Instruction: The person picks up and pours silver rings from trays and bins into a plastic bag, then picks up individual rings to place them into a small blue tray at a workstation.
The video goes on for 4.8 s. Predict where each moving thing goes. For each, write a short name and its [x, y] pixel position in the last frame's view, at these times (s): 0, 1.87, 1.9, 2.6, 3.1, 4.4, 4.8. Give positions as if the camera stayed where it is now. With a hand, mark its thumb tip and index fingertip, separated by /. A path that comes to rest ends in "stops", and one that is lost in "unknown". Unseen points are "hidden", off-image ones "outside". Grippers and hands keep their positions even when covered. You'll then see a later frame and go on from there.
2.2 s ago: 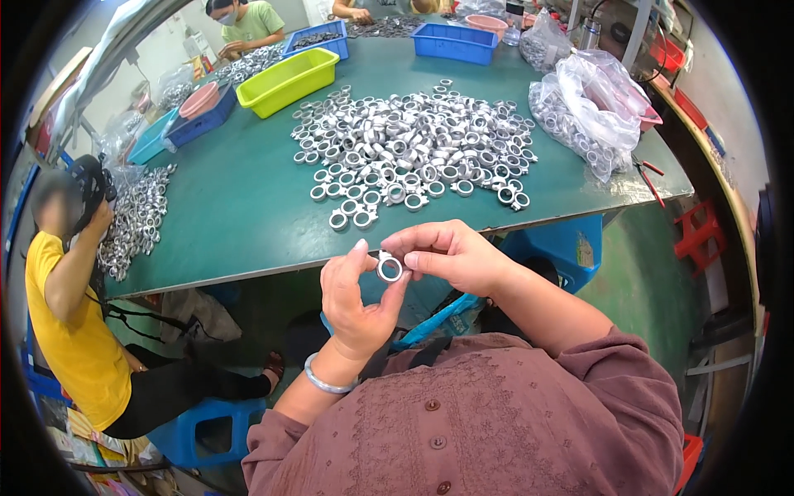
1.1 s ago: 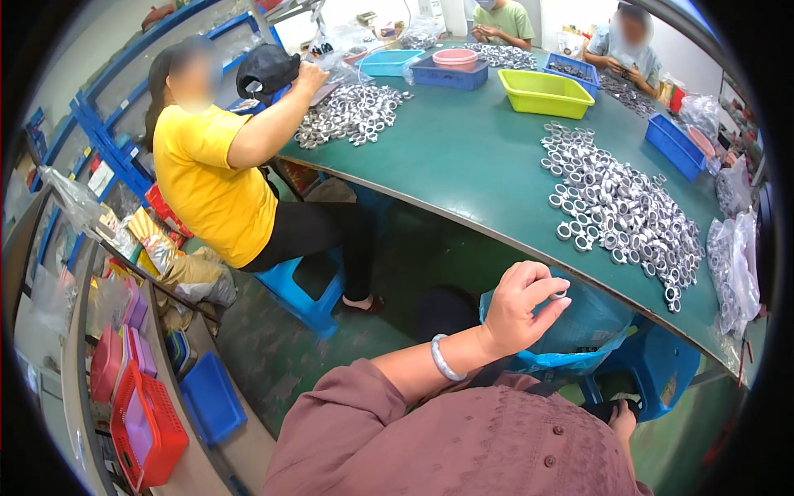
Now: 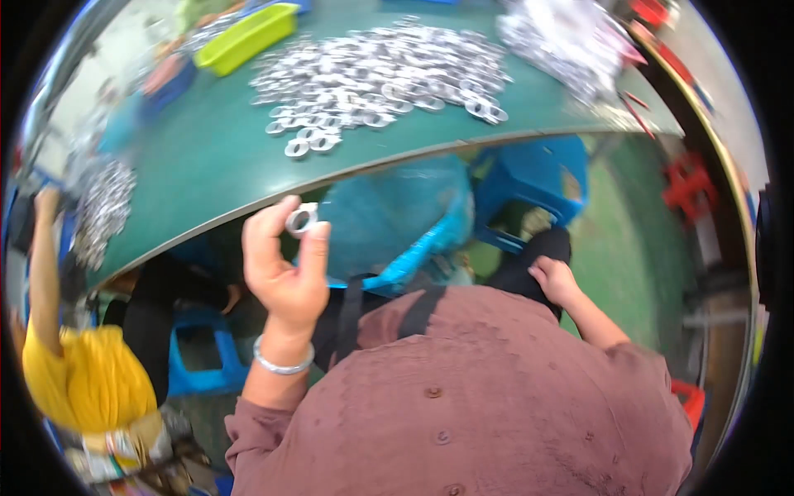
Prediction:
silver metal ring: [301, 221] [633, 1] outside hidden hidden hidden hidden
silver metal ring: [496, 114] [496, 114] [496, 114] [510, 117] [450, 131] [418, 140] [418, 140]
left hand: [313, 223]/[292, 198] [427, 162]/[429, 126] [420, 159]/[423, 128] [422, 165]/[424, 144] [443, 171]/[430, 127] [415, 165]/[410, 129] [415, 164]/[409, 129]
right hand: [533, 270]/[537, 270] [591, 42]/[587, 29] [587, 42]/[582, 30] [510, 138]/[511, 117] [457, 142]/[439, 128] [434, 140]/[418, 132] [433, 141]/[417, 130]

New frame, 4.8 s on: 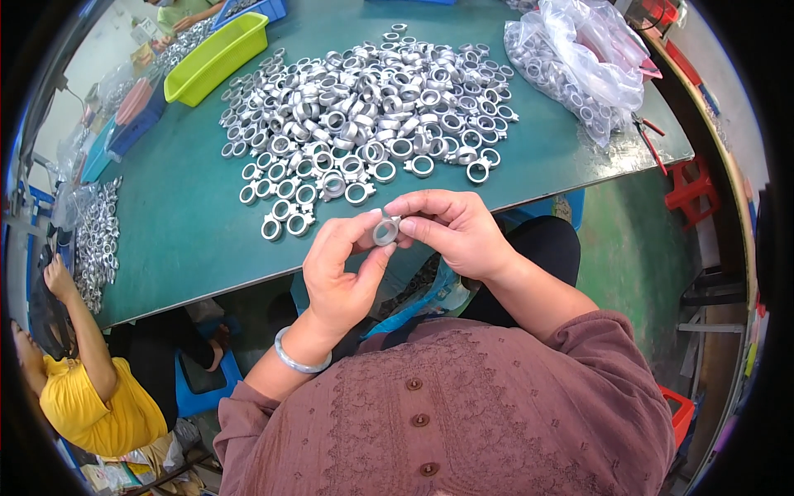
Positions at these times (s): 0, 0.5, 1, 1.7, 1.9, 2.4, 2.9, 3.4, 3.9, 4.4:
silver metal ring: [386, 231] [375, 227] [379, 237] [385, 240] [385, 241] [388, 241] [368, 232] [378, 275] hidden hidden
silver metal ring: [478, 171] [478, 171] [478, 171] [478, 171] [478, 171] [478, 171] [452, 190] [422, 212] [390, 247] [390, 248]
left hand: [387, 248]/[376, 214] [383, 244]/[376, 210] [378, 244]/[373, 207] [397, 251]/[357, 199] [398, 252]/[357, 200] [387, 256]/[363, 215] [366, 245]/[368, 214] [376, 226]/[398, 224] [395, 261]/[400, 226] [398, 262]/[397, 222]
right hand: [405, 224]/[387, 211] [399, 224]/[383, 212] [402, 232]/[390, 222] [406, 231]/[388, 220] [405, 235]/[387, 222] [412, 237]/[397, 224] [464, 192]/[462, 177] [445, 231]/[434, 222] [409, 255]/[407, 234] [405, 256]/[403, 236]

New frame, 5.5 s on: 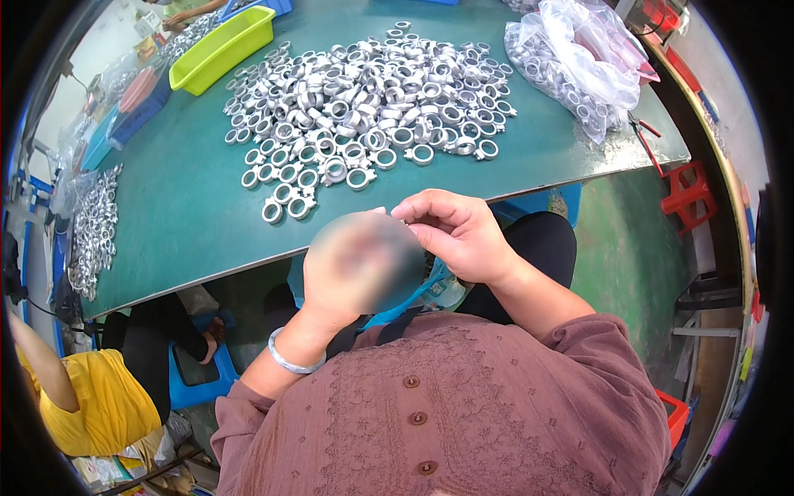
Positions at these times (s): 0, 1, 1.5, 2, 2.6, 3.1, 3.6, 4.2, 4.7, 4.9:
silver metal ring: [357, 177] [357, 177] [357, 177] [357, 177] [355, 197] [359, 223] [361, 231] stops
left hand: [393, 256]/[384, 211] [387, 246]/[380, 208] [390, 251]/[367, 200] [385, 262]/[380, 240] [353, 246]/[347, 226] [346, 233]/[356, 224] [363, 249]/[360, 232] [368, 255]/[327, 204] [366, 256]/[333, 208] [365, 255]/[333, 208]
right hand: [407, 230]/[397, 215] [409, 237]/[403, 230] [409, 233]/[400, 221] [407, 234]/[397, 226] [380, 209]/[369, 202] [379, 223]/[375, 206] [377, 240]/[371, 218] [384, 234]/[375, 220] stops

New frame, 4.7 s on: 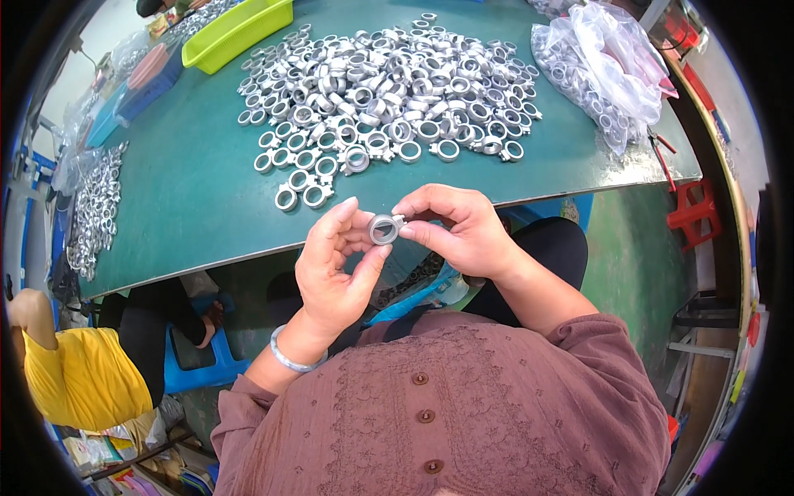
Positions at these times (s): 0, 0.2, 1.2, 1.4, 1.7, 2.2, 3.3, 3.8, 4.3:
silver metal ring: [383, 228] [384, 228] [388, 233] [387, 234] [363, 232] [349, 248] hidden [352, 255] [349, 254]
silver metal ring: [447, 149] [447, 149] [447, 149] [447, 149] [445, 149] [388, 207] [385, 223] stops
left hand: [384, 251]/[354, 199] [383, 250]/[354, 199] [390, 251]/[344, 190] [391, 253]/[343, 192] [348, 228]/[356, 198] [392, 235]/[373, 188] [392, 242]/[377, 206] [389, 240]/[377, 200] [389, 243]/[365, 192]
right hand: [407, 229]/[398, 216] [407, 230]/[400, 216] [407, 230]/[397, 216] [406, 231]/[398, 216] [445, 166]/[446, 157] [405, 220]/[400, 211] [408, 218]/[395, 205] [409, 223]/[402, 211] [411, 231]/[399, 209]

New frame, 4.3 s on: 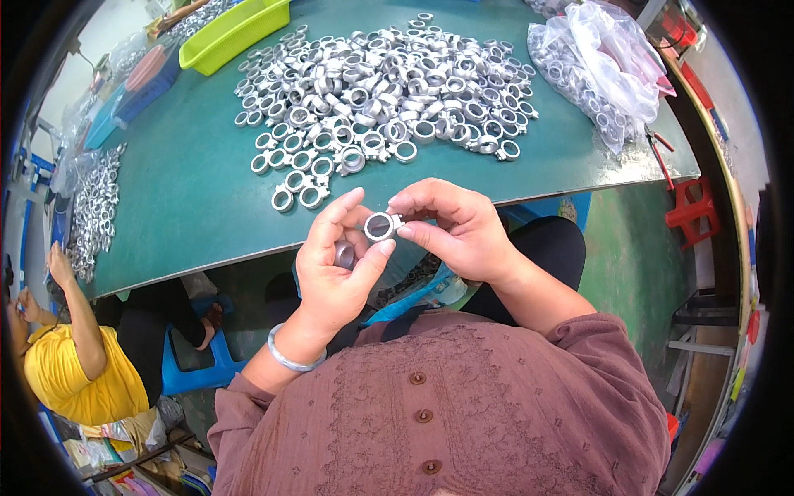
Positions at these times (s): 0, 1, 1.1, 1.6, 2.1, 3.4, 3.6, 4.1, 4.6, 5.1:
silver metal ring: [380, 227] [387, 259] [384, 258] hidden hidden hidden hidden hidden hidden hidden
silver metal ring: [404, 150] [404, 150] [403, 152] [383, 205] [375, 219] [381, 233] [384, 229] [389, 231] [385, 231] [380, 237]
left hand: [385, 244]/[361, 192] [389, 271]/[388, 242] [385, 271]/[386, 242] [382, 233]/[363, 184] [379, 237]/[370, 197] [390, 248]/[378, 211] [394, 250]/[378, 209] [388, 246]/[372, 203] [389, 246]/[358, 194] [384, 252]/[359, 203]
right hand: [407, 231]/[395, 209] [427, 172]/[419, 155] [417, 169]/[410, 153] [405, 217]/[400, 208] [400, 233]/[391, 210] [403, 229]/[393, 215] [406, 223]/[395, 212] [410, 230]/[399, 217] stops

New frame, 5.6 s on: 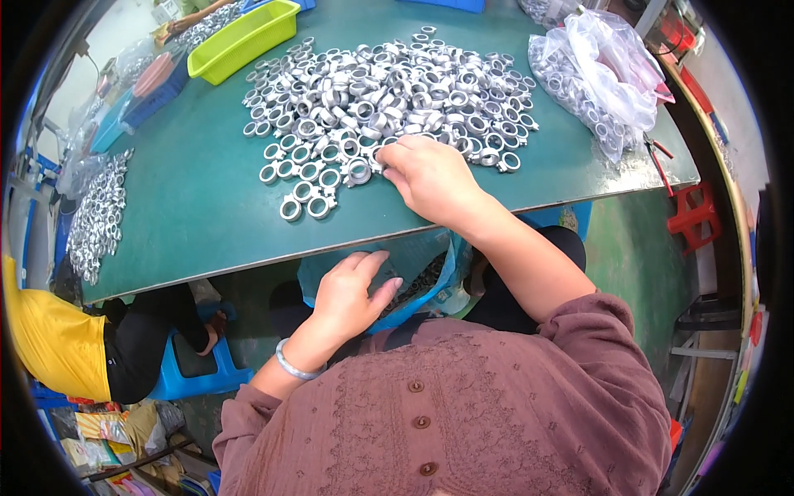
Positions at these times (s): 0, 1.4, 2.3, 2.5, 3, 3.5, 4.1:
silver metal ring: [381, 155] [376, 224] [385, 226] [388, 227] [384, 233] [390, 239] [393, 270]
left hand: [392, 281]/[385, 253] [381, 243]/[368, 205] [385, 248]/[372, 208] [386, 250]/[373, 209] [386, 250]/[359, 200] [394, 252]/[361, 204] [392, 282]/[389, 255]
right hand: [393, 172]/[382, 156] [396, 222]/[383, 205] [407, 226]/[394, 211] [411, 227]/[398, 211] [408, 232]/[398, 221] [409, 234]/[393, 206] [398, 203]/[390, 191]

